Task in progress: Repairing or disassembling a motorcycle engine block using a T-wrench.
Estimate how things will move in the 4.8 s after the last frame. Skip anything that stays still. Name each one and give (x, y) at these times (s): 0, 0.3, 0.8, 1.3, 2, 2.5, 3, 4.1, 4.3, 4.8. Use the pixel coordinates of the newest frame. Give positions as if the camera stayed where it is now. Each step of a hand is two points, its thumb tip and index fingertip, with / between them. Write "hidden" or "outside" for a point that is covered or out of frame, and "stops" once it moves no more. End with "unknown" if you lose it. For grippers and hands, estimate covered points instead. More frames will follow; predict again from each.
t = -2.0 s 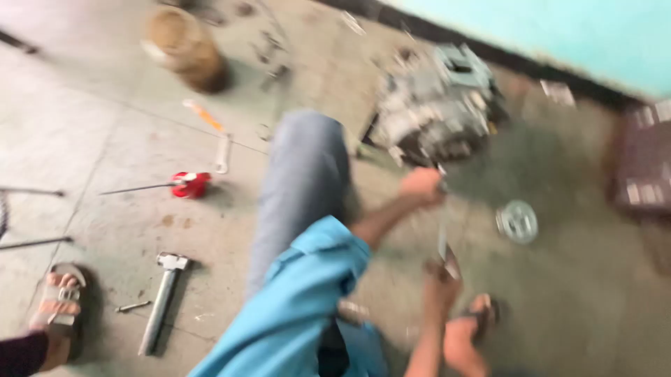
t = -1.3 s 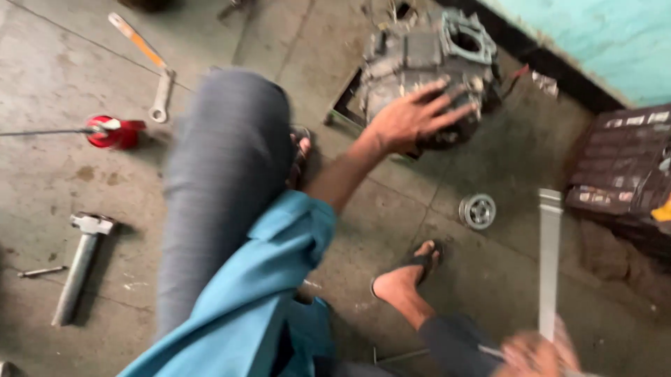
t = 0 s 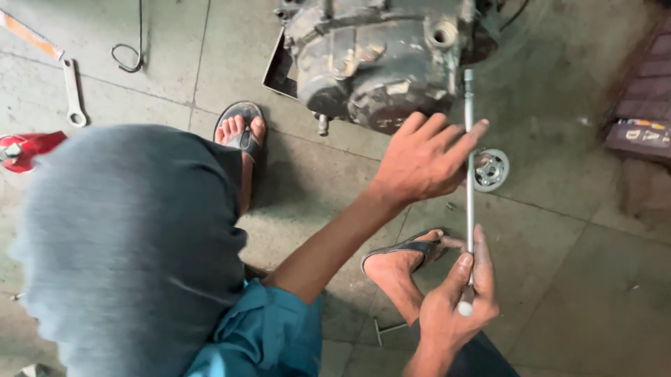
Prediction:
long steel T-handle socket wrench: (470, 194) (466, 174) (465, 168) (464, 169) (466, 164) (467, 162) (483, 167) (474, 132) (476, 139) (486, 144)
left hand: (468, 164)/(484, 119) (486, 155)/(478, 116) (482, 161)/(474, 118) (484, 163)/(475, 120) (487, 155)/(476, 115) (489, 157)/(474, 132) (505, 157)/(490, 127) (500, 151)/(488, 111) (504, 147)/(488, 109) (509, 160)/(496, 119)
right hand: (464, 257)/(477, 230) (458, 239)/(472, 212) (459, 231)/(472, 205) (454, 230)/(469, 202) (455, 213)/(476, 189) (456, 208)/(477, 185) (515, 213)/(490, 189) (471, 197)/(484, 171) (476, 190)/(480, 171) (501, 197)/(491, 170)

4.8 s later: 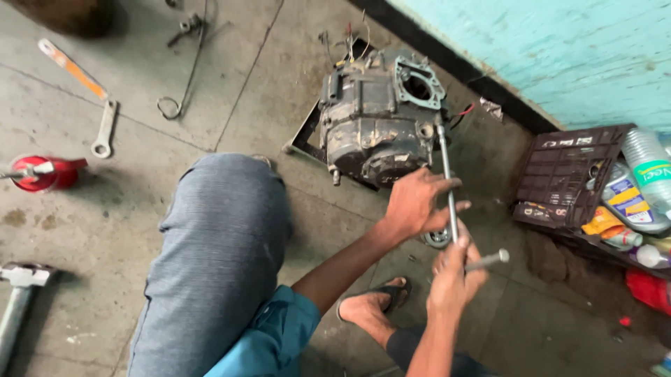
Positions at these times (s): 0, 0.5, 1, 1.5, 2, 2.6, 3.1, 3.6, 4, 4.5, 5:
long steel T-handle socket wrench: (451, 199) (402, 275) (377, 259) (372, 245) (374, 251) (378, 247) (372, 244) (376, 232) (385, 229) (378, 224) (369, 212)
left hand: (465, 210)/(456, 184) (400, 252)/(401, 227) (386, 253)/(371, 227) (382, 242)/(364, 216) (391, 242)/(374, 216) (391, 244)/(374, 217) (370, 236)/(370, 240) (394, 229)/(390, 243) (375, 212)/(371, 224) (376, 215)/(368, 222) (377, 219)/(368, 227)
right hand: (463, 234)/(454, 217) (392, 307)/(394, 296) (378, 303)/(379, 286) (369, 282)/(367, 264) (372, 285)/(369, 266) (375, 281)/(373, 263) (389, 277)/(375, 257) (353, 271)/(342, 278) (387, 278)/(395, 266) (380, 276)/(375, 274) (366, 268)/(341, 274)

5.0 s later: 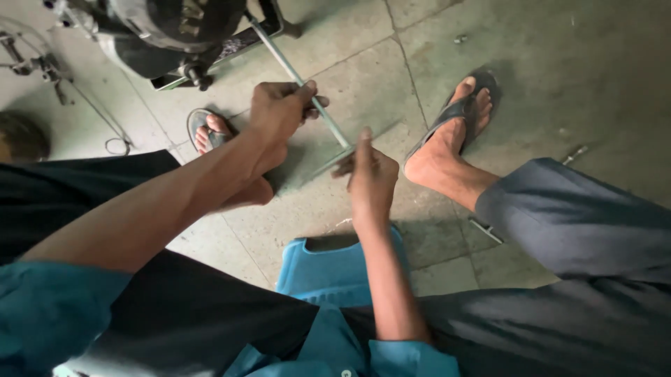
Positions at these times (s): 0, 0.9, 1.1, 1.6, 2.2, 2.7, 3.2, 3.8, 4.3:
long steel T-handle socket wrench: (301, 84) (309, 87) (311, 82) (318, 88) (315, 81) (286, 94) (279, 88) (228, 47) (190, 59)
left hand: (313, 83)/(318, 99) (323, 96)/(328, 112) (329, 94)/(329, 105) (338, 94)/(328, 94) (331, 82)/(336, 98) (299, 98)/(307, 108) (291, 89)/(295, 96) (213, 41)/(218, 47) (199, 62)/(207, 67)
right hand: (360, 140)/(342, 165) (357, 145)/(352, 158) (332, 156)/(370, 141) (334, 151)/(344, 149) (341, 165)/(346, 182) (370, 165)/(383, 166) (371, 153)/(380, 153) (317, 108)/(317, 119) (571, 206)/(576, 150)

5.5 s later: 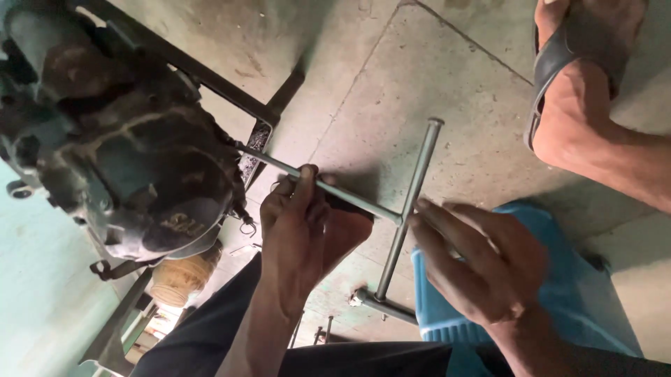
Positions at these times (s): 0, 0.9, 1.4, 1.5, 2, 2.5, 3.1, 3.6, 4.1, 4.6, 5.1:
long steel T-handle socket wrench: (320, 184) (322, 194) (312, 178) (312, 184) (307, 177) (309, 173) (304, 170) (309, 161) (327, 183) (316, 182) (312, 182)
left hand: (305, 174)/(306, 185) (309, 177)/(321, 183) (294, 167)/(307, 175) (294, 163)/(309, 172) (286, 164)/(309, 166) (292, 156)/(309, 157) (291, 151)/(309, 154) (298, 146)/(314, 145) (316, 170)/(328, 163) (300, 170)/(315, 161) (302, 171)/(315, 159)
right hand: (408, 225)/(410, 216) (398, 240)/(387, 242) (381, 228)/(381, 222) (384, 230)/(375, 233) (342, 197)/(330, 180) (407, 244)/(395, 223) (396, 221)/(401, 195) (370, 200)/(353, 168) (371, 231)/(365, 200) (366, 234)/(354, 200) (366, 229)/(355, 203)

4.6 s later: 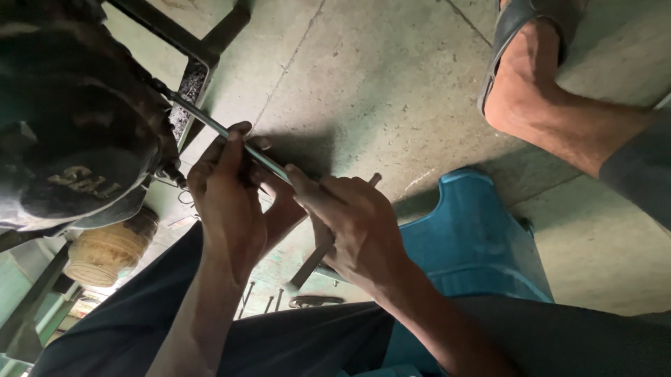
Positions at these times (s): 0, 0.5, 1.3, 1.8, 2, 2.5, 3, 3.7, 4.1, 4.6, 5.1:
long steel T-handle socket wrench: (252, 151) (247, 150) (243, 152) (242, 143) (224, 136) (244, 134) (228, 122) (231, 124) (239, 128) (242, 131) (238, 99)
left hand: (233, 138)/(251, 129) (236, 138)/(251, 127) (233, 138)/(248, 127) (227, 127)/(247, 133) (219, 125)/(244, 131) (234, 106)/(252, 113) (234, 100)/(254, 105) (240, 113)/(255, 113) (244, 113)/(261, 108) (217, 103)/(228, 84) (223, 68)/(240, 60)
right hand: (305, 207)/(291, 171) (305, 202)/(293, 173) (297, 199)/(287, 168) (311, 175)/(324, 142) (368, 188)/(376, 139) (314, 216)/(334, 185) (270, 149)/(280, 124) (280, 174)/(289, 161) (289, 159)/(282, 146) (299, 174)/(292, 165) (311, 170)/(294, 141)

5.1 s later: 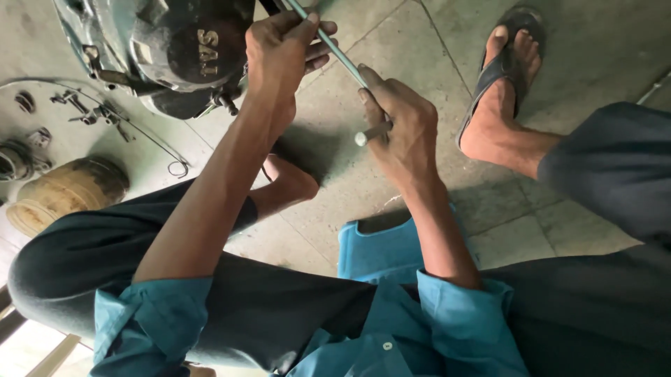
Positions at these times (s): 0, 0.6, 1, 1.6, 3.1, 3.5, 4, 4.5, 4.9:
long steel T-handle socket wrench: (323, 37) (317, 36) (335, 25) (339, 31) (362, 16) (357, 15) (361, 11) (369, 13) (367, 15)
left hand: (312, 18)/(322, 19) (334, 39)/(346, 44) (354, 28)/(363, 37) (363, 30)/(371, 35) (383, 22)/(395, 7) (378, 15)/(389, 13) (379, 18)/(384, 15) (385, 18)/(391, 21) (388, 15)/(394, 17)
right hand: (368, 95)/(364, 66) (414, 82)/(451, 48) (400, 89)/(390, 98) (419, 86)/(409, 108) (423, 64)/(424, 71) (405, 69)/(397, 82) (430, 54)/(420, 82) (435, 58)/(420, 80) (424, 67)/(435, 66)

